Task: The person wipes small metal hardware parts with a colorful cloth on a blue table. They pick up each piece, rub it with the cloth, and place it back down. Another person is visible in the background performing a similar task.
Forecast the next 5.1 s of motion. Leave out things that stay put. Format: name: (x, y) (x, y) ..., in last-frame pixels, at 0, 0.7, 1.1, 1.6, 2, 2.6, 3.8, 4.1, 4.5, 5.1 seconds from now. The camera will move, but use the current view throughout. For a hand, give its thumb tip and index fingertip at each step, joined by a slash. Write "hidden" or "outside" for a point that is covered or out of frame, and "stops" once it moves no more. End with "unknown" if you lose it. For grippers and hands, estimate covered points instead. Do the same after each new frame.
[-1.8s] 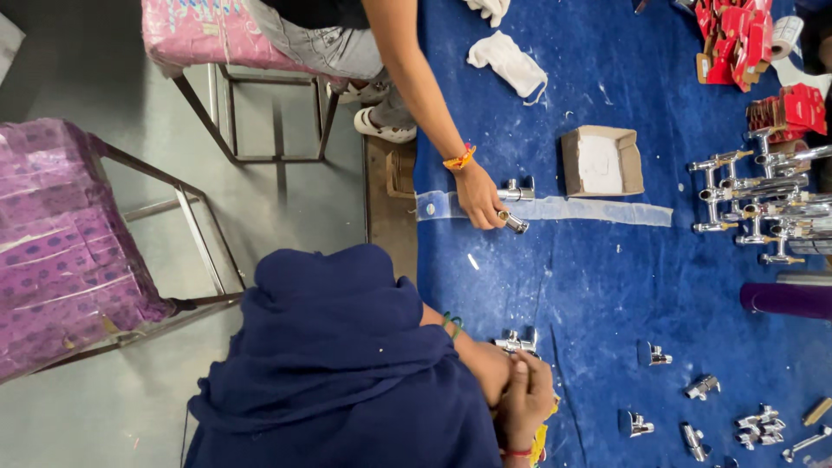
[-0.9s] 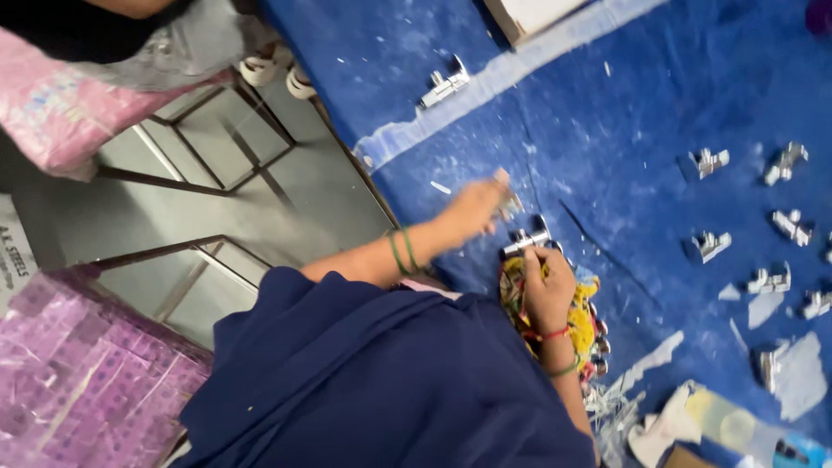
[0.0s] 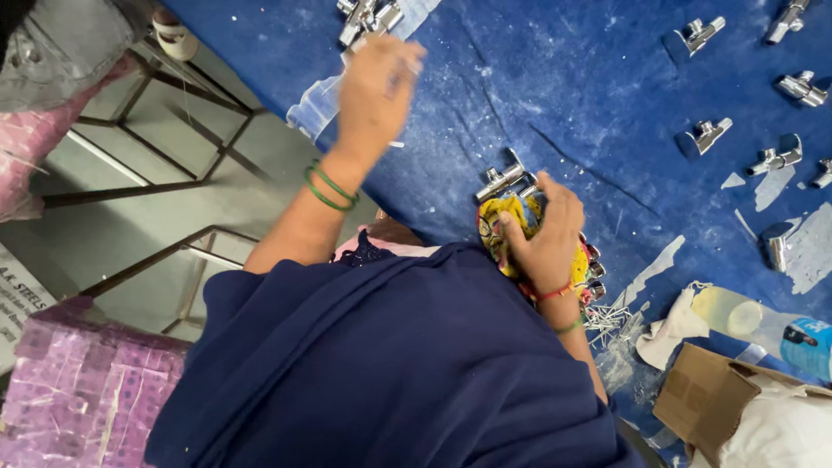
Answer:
yellow floral cloth: (517, 231) (559, 246) (569, 229) (548, 221) (530, 251) (559, 264) (589, 278) (565, 273) (558, 277) (541, 274)
chrome angle valve: (501, 179) (481, 190) (502, 195) (530, 203) (535, 243) (608, 219) (597, 247) (584, 232) (569, 236) (548, 233)
left hand: (412, 67)/(415, 62) (468, 186)/(474, 181) (538, 253)/(546, 240) (559, 202)/(559, 177) (540, 203)/(579, 214) (578, 201)/(583, 219) (573, 219)/(581, 207) (541, 212)/(558, 217) (539, 187)/(574, 205) (535, 193)/(569, 209)
right hand: (509, 215)/(537, 186) (597, 255)/(605, 233) (588, 234)/(588, 212) (553, 228)/(560, 207) (557, 238)/(551, 224) (551, 228)/(540, 215) (626, 262)/(596, 245) (560, 234)/(579, 216) (552, 237)/(537, 227) (530, 246)/(531, 229)

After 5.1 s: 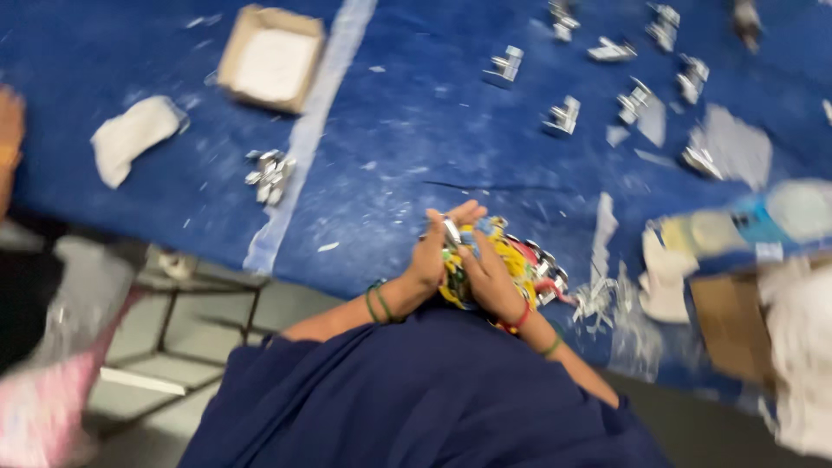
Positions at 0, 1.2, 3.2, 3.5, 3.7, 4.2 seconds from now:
yellow floral cloth: (491, 266) (486, 262) (458, 294) stops
chrome angle valve: (451, 235) (464, 227) (460, 284) (457, 280) (455, 279) hidden
left hand: (430, 212)/(473, 205) (482, 221)/(486, 230) (474, 299)/(458, 286) (470, 296)/(456, 281) (470, 294)/(458, 278) (458, 293)/(469, 277)
right hand: (461, 251)/(460, 237) (475, 255)/(481, 243) unknown

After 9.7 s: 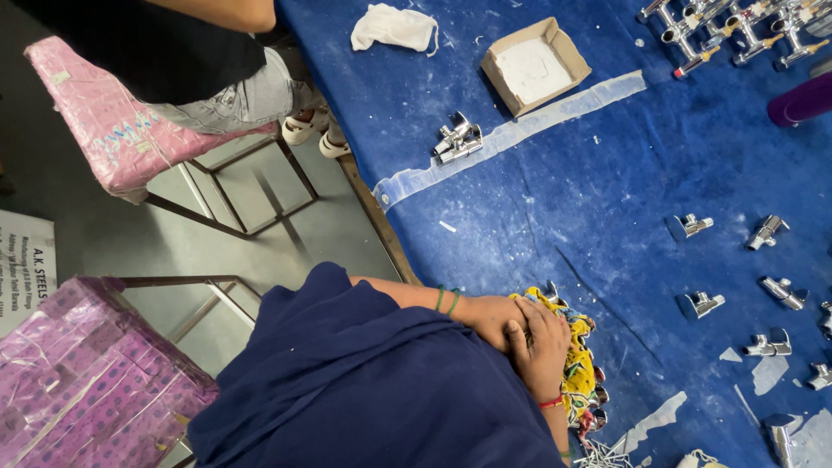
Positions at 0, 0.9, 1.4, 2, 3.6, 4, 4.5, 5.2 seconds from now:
yellow floral cloth: (571, 351) (571, 351) (571, 351) (571, 351) (525, 311) (567, 337) (641, 467) (576, 327)
chrome angle valve: hidden hidden (487, 321) hidden hidden (454, 145) stops
chrome angle valve: hidden hidden (537, 279) (537, 279) (537, 279) (537, 279) (518, 291) (586, 307)
left hand: (510, 350)/(518, 343) (508, 351)/(518, 346) (497, 335)/(515, 326) (501, 346)/(527, 327) unknown
right hand: (509, 322)/(519, 298) (509, 323)/(520, 300) (526, 303)/(525, 285) (511, 293)/(512, 272) (519, 323)/(533, 301) (618, 370)/(621, 359) (656, 434)/(654, 421) (598, 313)/(601, 292)

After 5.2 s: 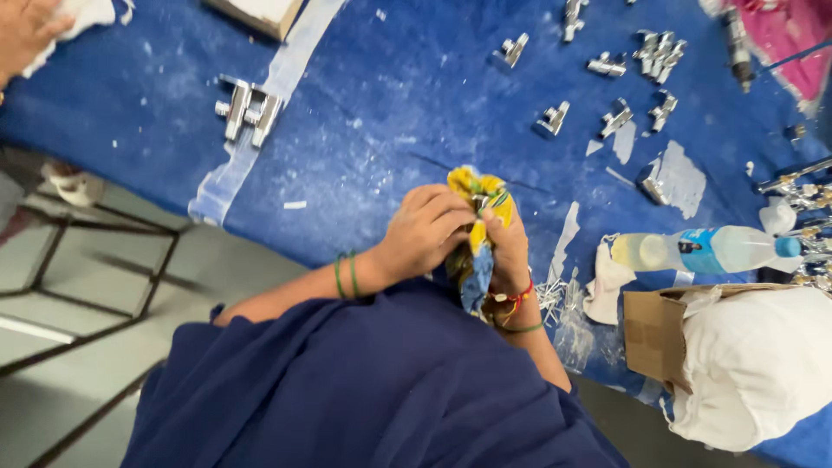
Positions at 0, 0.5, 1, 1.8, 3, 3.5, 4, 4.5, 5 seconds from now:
yellow floral cloth: (481, 227) (476, 237) (480, 238) (482, 248) (455, 258) (478, 248) (463, 245) (478, 241) (477, 241)
chrome angle valve: (478, 205) (435, 205) (429, 207) (419, 210) (421, 205) (392, 198) hidden hidden hidden
left hand: (466, 237)/(472, 215) (448, 201)/(467, 210) (416, 193)/(442, 181) (419, 184)/(457, 196) (413, 189)/(457, 211) (420, 210)/(414, 199) (429, 260)/(439, 239) (421, 255)/(435, 228) (415, 243)/(427, 229)
right hand: (489, 209)/(482, 184) (456, 216)/(450, 209) (430, 223)/(438, 200) (427, 222)/(427, 223) (434, 215)/(416, 223) (445, 235)/(448, 210) (424, 222)/(422, 202) (401, 228)/(399, 210) (385, 236)/(388, 224)

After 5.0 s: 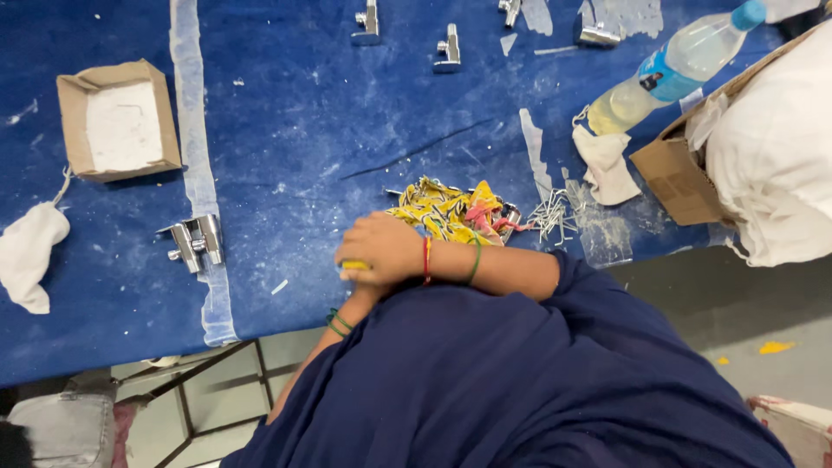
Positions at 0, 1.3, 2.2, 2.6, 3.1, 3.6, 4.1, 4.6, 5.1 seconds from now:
yellow floral cloth: (435, 218) (415, 220) (416, 223) (420, 224) (420, 228) (431, 215) (426, 216) (432, 207) (434, 208)
chrome angle valve: hidden hidden (324, 232) (324, 239) (333, 221) (335, 219) (338, 225) (388, 250) (398, 252)
left hand: (392, 249)/(397, 229) (307, 228)/(347, 196) (290, 238)/(322, 192) (286, 230)/(344, 193) (337, 216)/(352, 198) (340, 227)/(339, 204) (362, 223)/(351, 211) (408, 253)/(405, 228) (413, 259)/(406, 228)
right hand: (350, 273)/(348, 260) (332, 219)/(331, 216) (338, 240)/(339, 222) (333, 250)/(339, 239) (343, 244)/(350, 231) (345, 240)/(354, 236) (362, 202)/(363, 194) (348, 229)/(353, 216) (336, 245)/(343, 233)

